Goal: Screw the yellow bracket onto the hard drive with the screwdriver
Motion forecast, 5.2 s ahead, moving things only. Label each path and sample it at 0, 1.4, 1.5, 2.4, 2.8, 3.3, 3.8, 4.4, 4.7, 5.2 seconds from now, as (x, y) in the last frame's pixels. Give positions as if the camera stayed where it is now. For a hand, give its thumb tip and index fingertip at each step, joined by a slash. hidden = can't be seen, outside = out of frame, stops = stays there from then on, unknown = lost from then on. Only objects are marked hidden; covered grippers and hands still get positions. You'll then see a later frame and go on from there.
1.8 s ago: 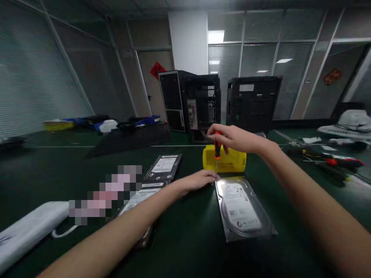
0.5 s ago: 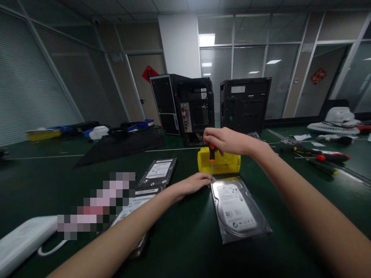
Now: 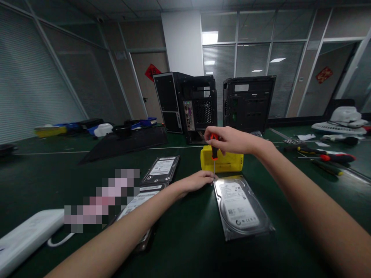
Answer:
orange and black screwdriver: (214, 154) (215, 154) (215, 154) (216, 154) (217, 155) (217, 154) (248, 136) (251, 171) (261, 174) (257, 168)
right hand: (211, 143)/(207, 144) (211, 139)/(203, 139) (212, 139)/(203, 140) (209, 143)/(206, 145) (210, 143)/(213, 147) (213, 142)/(212, 144) (239, 111)/(244, 124) (227, 172)/(229, 170) (232, 174)/(233, 169) (232, 175)/(233, 171)

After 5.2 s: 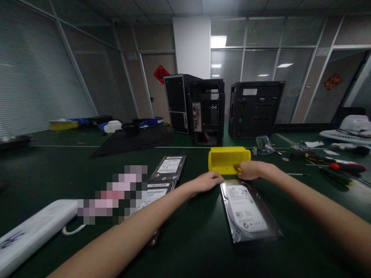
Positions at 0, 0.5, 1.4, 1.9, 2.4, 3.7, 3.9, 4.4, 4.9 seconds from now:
orange and black screwdriver: (264, 171) (266, 171) (255, 170) (255, 170) (255, 170) (267, 197) (267, 197) (268, 204) (266, 204)
right hand: (239, 177)/(239, 173) (239, 177)/(235, 172) (239, 171)/(233, 170) (237, 170)/(236, 171) (237, 172)/(236, 172) (246, 196)/(240, 192) (245, 196)/(238, 192) (247, 204)/(238, 198) (245, 204)/(236, 201)

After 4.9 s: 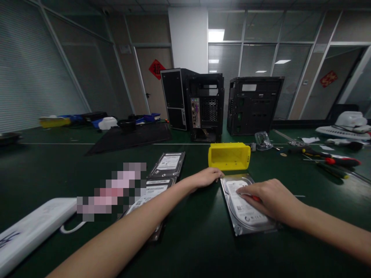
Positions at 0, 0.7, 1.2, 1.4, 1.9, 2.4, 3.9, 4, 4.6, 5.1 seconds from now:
orange and black screwdriver: (267, 198) (250, 193) (250, 189) (249, 181) (246, 179) (246, 180) (241, 178) stops
left hand: (224, 175)/(226, 181) (225, 176)/(222, 178) (224, 177)/(220, 178) (222, 175)/(220, 177) (215, 171)/(211, 175) (216, 173)/(211, 178) stops
right hand: (246, 199)/(237, 196) (229, 194)/(223, 193) (229, 188)/(221, 186) (231, 179)/(225, 177) (221, 174)/(221, 176) (222, 176)/(221, 177) (223, 176)/(221, 178) (222, 176)/(222, 180) (223, 177)/(221, 179) (225, 178)/(221, 178)

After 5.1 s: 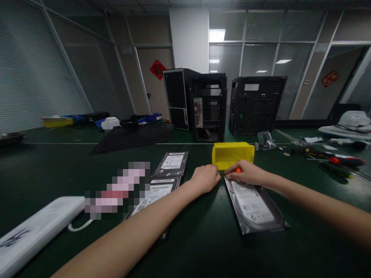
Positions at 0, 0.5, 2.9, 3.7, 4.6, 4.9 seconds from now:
orange and black screwdriver: (248, 178) (249, 181) (300, 192) (238, 152) stops
left hand: (221, 173)/(216, 176) (221, 173)/(216, 176) (221, 174)/(215, 177) (224, 174)/(222, 184) stops
right hand: (230, 176)/(225, 176) (232, 178)/(224, 177) (318, 164)/(297, 164) (238, 129)/(236, 129) (235, 129)/(233, 128) (236, 129)/(233, 128)

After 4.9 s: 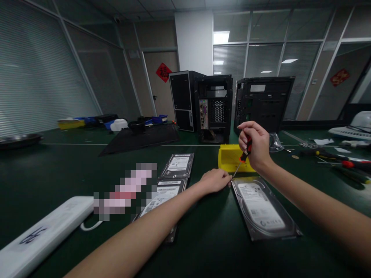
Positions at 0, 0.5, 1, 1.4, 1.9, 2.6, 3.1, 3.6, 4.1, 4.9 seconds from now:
orange and black screwdriver: (245, 155) (238, 155) (233, 152) stops
left hand: (232, 178)/(229, 186) (233, 178)/(229, 186) (233, 178)/(229, 187) (233, 177)/(229, 186) (232, 178)/(229, 187) (232, 177)/(229, 187) (232, 177)/(228, 187) (230, 174)/(223, 176) (228, 176)/(226, 178) (227, 174)/(226, 174)
right hand: (244, 130)/(241, 130) (233, 133)/(231, 128) (228, 133)/(225, 131) (230, 133)/(229, 133) (229, 136)/(229, 132) (233, 134)/(231, 135) (236, 133)/(226, 131) (229, 137)/(229, 137) (231, 134)/(230, 137) (232, 138)/(231, 137)

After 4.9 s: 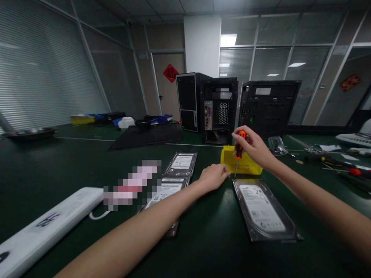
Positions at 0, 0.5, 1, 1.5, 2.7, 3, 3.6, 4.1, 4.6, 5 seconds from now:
left hand: (230, 174)/(228, 175) (227, 170)/(229, 176) (227, 168)/(229, 174) (228, 170)/(229, 176) (243, 181)/(235, 186) (242, 191)/(237, 192) (246, 203)/(242, 208) (246, 200)/(237, 210) (244, 198)/(237, 209) (242, 196)/(236, 206)

